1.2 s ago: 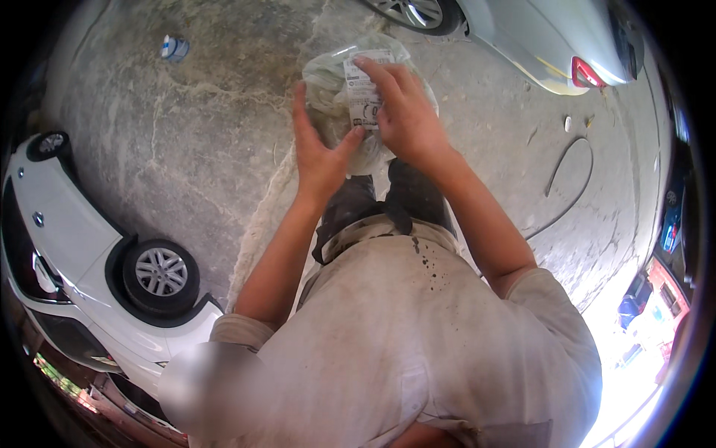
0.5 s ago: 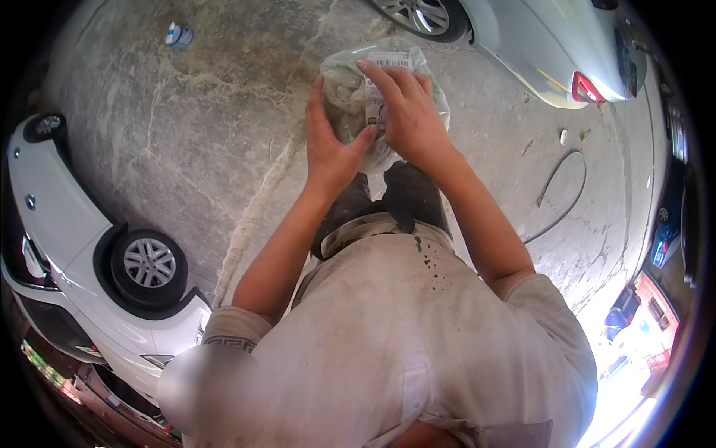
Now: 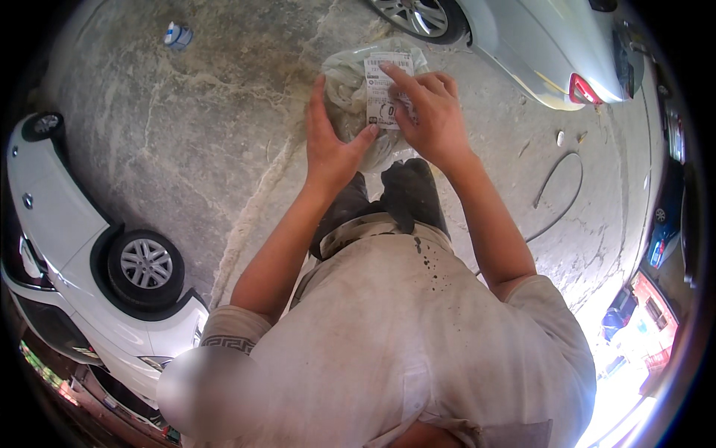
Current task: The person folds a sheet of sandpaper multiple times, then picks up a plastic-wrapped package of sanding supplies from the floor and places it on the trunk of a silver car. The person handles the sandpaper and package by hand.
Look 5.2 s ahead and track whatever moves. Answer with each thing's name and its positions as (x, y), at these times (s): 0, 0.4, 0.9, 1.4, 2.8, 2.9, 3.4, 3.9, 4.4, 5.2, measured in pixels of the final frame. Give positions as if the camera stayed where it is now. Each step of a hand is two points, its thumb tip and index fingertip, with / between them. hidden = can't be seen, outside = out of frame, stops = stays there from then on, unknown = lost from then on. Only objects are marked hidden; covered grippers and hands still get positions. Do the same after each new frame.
clear plastic package with white label: (374, 99) (370, 95) (376, 94) (380, 95) (381, 95) (381, 95) (386, 102) stops
small white numbered sticker: hidden hidden hidden hidden (445, 151) (437, 146) (411, 137) (403, 145) (402, 143) (418, 145)
left hand: (373, 131)/(322, 78) (374, 111)/(324, 72) (371, 92)/(314, 63) (368, 90)/(316, 66) unknown
right hand: (404, 102)/(387, 65) (400, 96)/(376, 66) (411, 115)/(397, 86) (417, 131)/(415, 110) (448, 156)/(468, 128) (438, 154)/(458, 126) (399, 144)/(422, 128) (412, 142)/(428, 128) (398, 158)/(417, 128) (408, 142)/(422, 120)

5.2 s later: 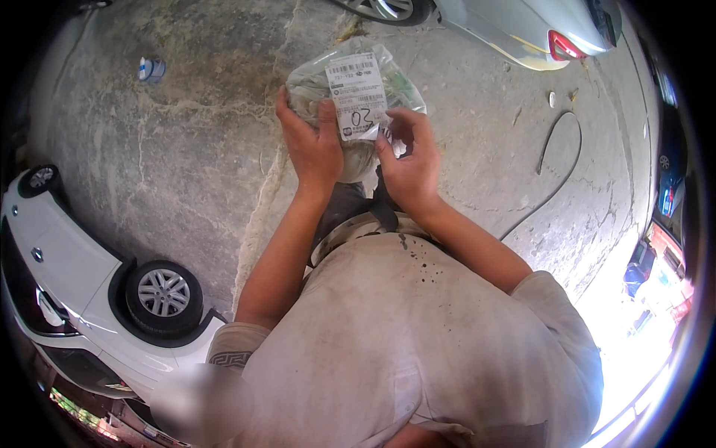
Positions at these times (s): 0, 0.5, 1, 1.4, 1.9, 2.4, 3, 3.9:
clear plastic package with white label: (356, 101) (357, 103) (358, 103) (356, 101) (353, 99) (352, 99) (345, 97) (328, 87)
small white numbered sticker: (390, 140) (373, 132) (367, 134) (368, 136) (369, 130) (368, 129) hidden hidden
left hand: (330, 102)/(286, 89) (331, 103)/(287, 90) (333, 103)/(289, 90) (331, 103)/(286, 90) (352, 120)/(291, 100) (352, 124)/(293, 99) (345, 143)/(286, 100) (304, 87)/(261, 76)
right hand: (380, 139)/(390, 114) (370, 131)/(385, 96) (362, 133)/(385, 94) (363, 130)/(421, 81) (372, 123)/(415, 83) (367, 124)/(413, 84) (382, 121)/(403, 88) (545, 97)/(554, 87)

